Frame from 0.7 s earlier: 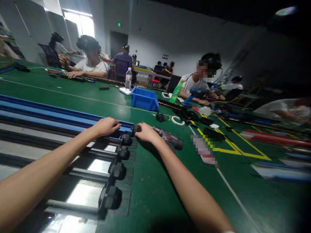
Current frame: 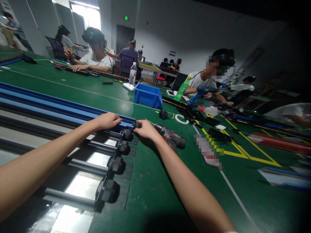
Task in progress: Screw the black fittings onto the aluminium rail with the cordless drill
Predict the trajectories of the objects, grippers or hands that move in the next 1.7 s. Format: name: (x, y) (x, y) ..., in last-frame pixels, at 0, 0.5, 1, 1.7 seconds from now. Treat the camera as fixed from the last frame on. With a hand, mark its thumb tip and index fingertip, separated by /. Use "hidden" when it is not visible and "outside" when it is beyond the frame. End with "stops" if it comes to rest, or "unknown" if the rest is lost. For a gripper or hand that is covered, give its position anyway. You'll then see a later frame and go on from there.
black plastic end fitting: (137, 125) (134, 124) (132, 124) (129, 122)
right hand: (131, 129)/(133, 127) (129, 128)/(131, 127) (126, 126)/(128, 126) (124, 124)/(125, 123)

